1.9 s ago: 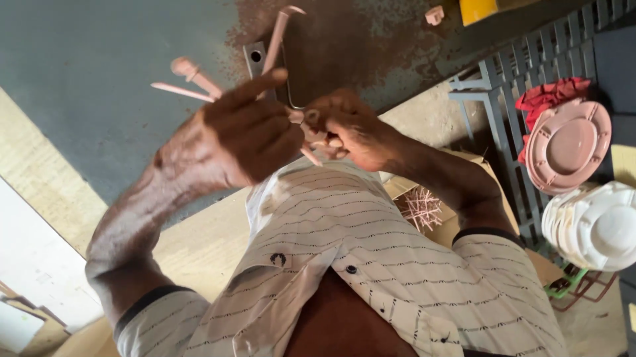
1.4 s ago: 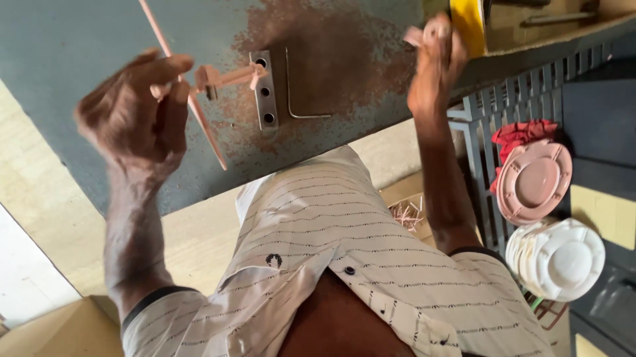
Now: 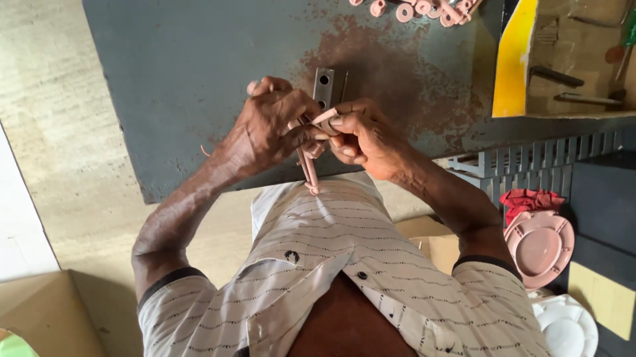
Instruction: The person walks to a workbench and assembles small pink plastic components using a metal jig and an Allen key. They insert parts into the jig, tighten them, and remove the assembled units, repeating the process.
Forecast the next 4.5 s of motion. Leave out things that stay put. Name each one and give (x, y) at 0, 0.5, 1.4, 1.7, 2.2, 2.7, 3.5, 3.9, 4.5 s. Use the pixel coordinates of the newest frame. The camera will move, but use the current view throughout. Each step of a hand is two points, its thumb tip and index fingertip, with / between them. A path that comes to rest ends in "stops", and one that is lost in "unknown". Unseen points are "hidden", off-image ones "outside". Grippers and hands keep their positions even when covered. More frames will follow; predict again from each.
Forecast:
pink branched plastic sprue: (301, 134) (313, 104) (319, 109) (326, 115) (275, 120) (331, 103) (363, 103) (297, 33) (312, 40)
pink plastic nut: hidden hidden (353, 91) (367, 114) (386, 147) (422, 65) (419, 36) stops
pink plastic bolt: hidden hidden hidden hidden hidden (369, 81) (394, 116) (451, 45) hidden
left hand: (320, 130)/(317, 111) (319, 103)/(324, 106) (340, 107)/(324, 84) (340, 118)/(336, 94) (309, 124)/(308, 113) (315, 57)/(312, 57) (370, 95)/(368, 86) (282, 47)/(279, 38) (323, 37)/(314, 31)
right hand: (344, 113)/(332, 123) (346, 113)/(347, 111) (350, 81)/(346, 78) (341, 129)/(349, 100) (365, 154)/(373, 146) (407, 89)/(413, 91) (403, 133)/(418, 124) (464, 60)/(471, 69) (337, 112)/(361, 73)

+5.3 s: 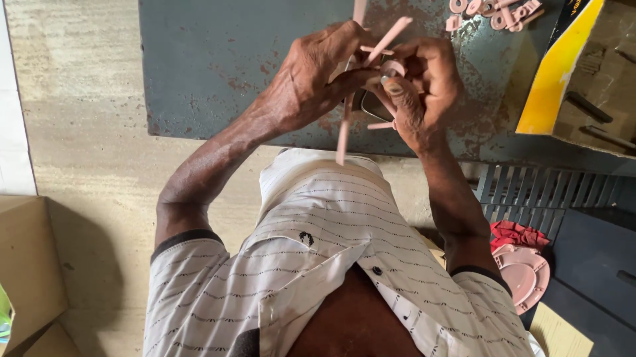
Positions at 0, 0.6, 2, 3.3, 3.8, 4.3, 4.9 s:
pink branched plastic sprue: (356, 79) (351, 80) (320, 33) (308, 10) (406, 68) hidden hidden
pink plastic nut: (393, 70) (394, 59) (479, 62) (590, 18) (590, 18) hidden hidden
pink plastic bolt: hidden (378, 88) (365, 12) (433, 95) hidden hidden hidden
small threaded metal pin: (386, 79) (391, 48) (457, 69) (470, 59) hidden hidden hidden
left hand: (372, 71)/(372, 43) (377, 60)/(376, 45) (334, 28)/(321, 7) outside (439, 72)/(449, 52) (229, 73)/(190, 39) (360, 115)/(342, 53)
right hand: (392, 75)/(400, 49) (385, 76)/(404, 58) (447, 80)/(464, 74) (438, 101)/(434, 104) (419, 121)/(439, 79) (504, 194)/(504, 195) (433, 156)/(447, 146)

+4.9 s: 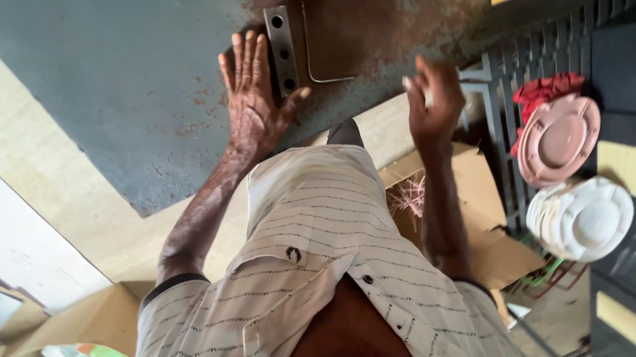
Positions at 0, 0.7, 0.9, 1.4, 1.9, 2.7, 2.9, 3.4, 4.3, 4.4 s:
metal jig with three holes: (283, 53) (262, 46) (258, 57) (307, 80) (288, 97) (290, 97) (272, 99) (268, 108) (287, 95) (290, 95)
L-shaped Allen key: (308, 60) (308, 60) (308, 60) (308, 60) (308, 60) (308, 60) (308, 60) (241, 77) (192, 129) (195, 127)
pink plastic nut: hidden outside outside (325, 43) (283, 71) (275, 72) (246, 74) (239, 79) (252, 74) (255, 74)
small threaded metal pin: hidden hidden outside (337, 39) (312, 53) (277, 72) (248, 71) (235, 77) (252, 70) (256, 70)
left hand: (310, 89)/(254, 35) (277, 52)/(247, 42) (271, 58)/(248, 53) (283, 70)/(296, 62) (265, 87)/(295, 72) (267, 83)/(286, 71) (243, 81)/(267, 67) (238, 80)/(287, 88) (254, 80)/(292, 84) (256, 79)/(294, 84)
right hand: (408, 83)/(417, 66) outside outside (340, 53)/(334, 25) (305, 74)/(303, 54) (305, 71)/(309, 48) (303, 71)/(316, 50) (330, 64)/(332, 58) (304, 83)/(314, 80) (305, 84)/(315, 81)

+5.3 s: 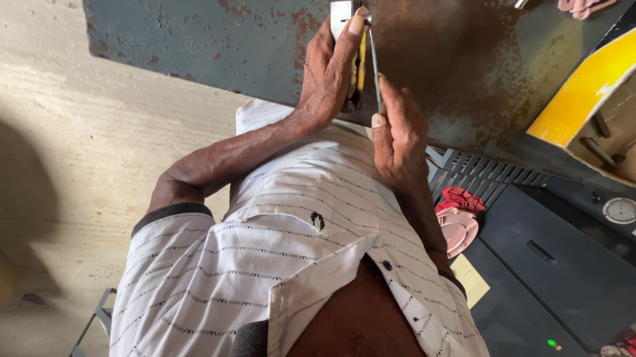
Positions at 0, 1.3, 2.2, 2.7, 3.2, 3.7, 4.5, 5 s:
metal jig with three holes: (351, 52) (389, 58) (395, 7) (387, 6) (428, 33) (409, 14) (410, 16) outside
L-shaped Allen key: (376, 69) hidden (358, 36) (358, 34) (448, 30) (408, 35) (380, 74) (360, 73)
small threaded metal pin: (369, 19) (395, 73) hidden hidden (435, 57) (430, 50) (422, 38) (410, 19)
left hand: (356, 26)/(359, 33) (398, 84)/(382, 35) (433, 1)/outside (432, 1)/outside (432, 43)/(423, 4) (428, 29)/outside (432, 28)/outside (419, 7)/outside

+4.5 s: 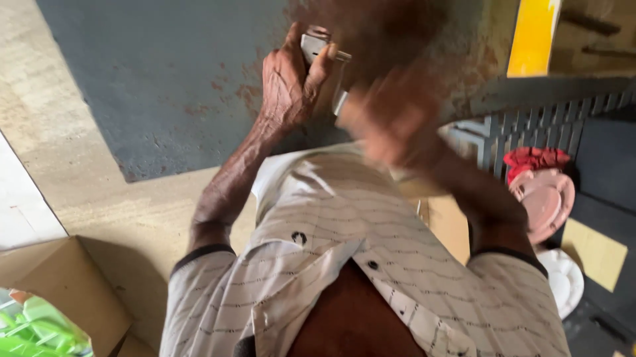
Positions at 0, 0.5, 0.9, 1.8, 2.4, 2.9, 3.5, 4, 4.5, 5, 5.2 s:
metal jig with three holes: (316, 50) (295, 46) (295, 52) (285, 65) (279, 73) (273, 67) (270, 79) (310, 79) (370, 70) (335, 94) (338, 97)
L-shaped Allen key: (340, 94) (328, 100) (346, 68) (366, 51) (385, 26) stops
pink plastic nut: hidden hidden hidden hidden hidden (277, 54) hidden hidden (380, 68) hidden hidden
small threaded metal pin: (343, 57) (327, 47) (326, 54) (321, 67) (335, 33) (342, 27) hidden hidden hidden hidden hidden
left hand: (335, 50)/(316, 35) (318, 40)/(299, 35) (314, 47)/(300, 38) (295, 50)/(273, 36) (284, 59)/(275, 44) (282, 55)/(270, 45) (273, 66)/(265, 54) (296, 54)/(304, 45) (386, 66)/(360, 56) (326, 72)/(324, 75) (332, 75)/(334, 80)
right hand: (364, 101)/(357, 98) (348, 126)/(350, 121) (372, 80)/(373, 79) (390, 45)/(394, 46) (387, 34)/(390, 8) (363, 35)/(355, 33) (315, 51)/(304, 31) outside (386, 82)/(379, 70) unknown

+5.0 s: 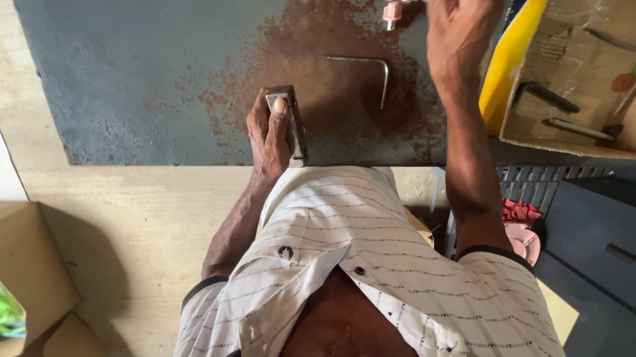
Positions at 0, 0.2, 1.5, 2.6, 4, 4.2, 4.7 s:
metal jig with three holes: (289, 121) (292, 125) (272, 129) (241, 133) (215, 96) (214, 93) (238, 101)
L-shaped Allen key: (370, 60) (370, 60) (362, 53) (296, 98) hidden hidden hidden
pink plastic nut: (393, 11) (388, 16) (274, 99) (229, 99) hidden hidden hidden
left hand: (279, 99)/(285, 100) (285, 103)/(294, 107) (250, 101)/(271, 98) (207, 102)/(242, 103) (215, 86)/(209, 76) (225, 100)/(217, 71) (254, 135)/(251, 98)

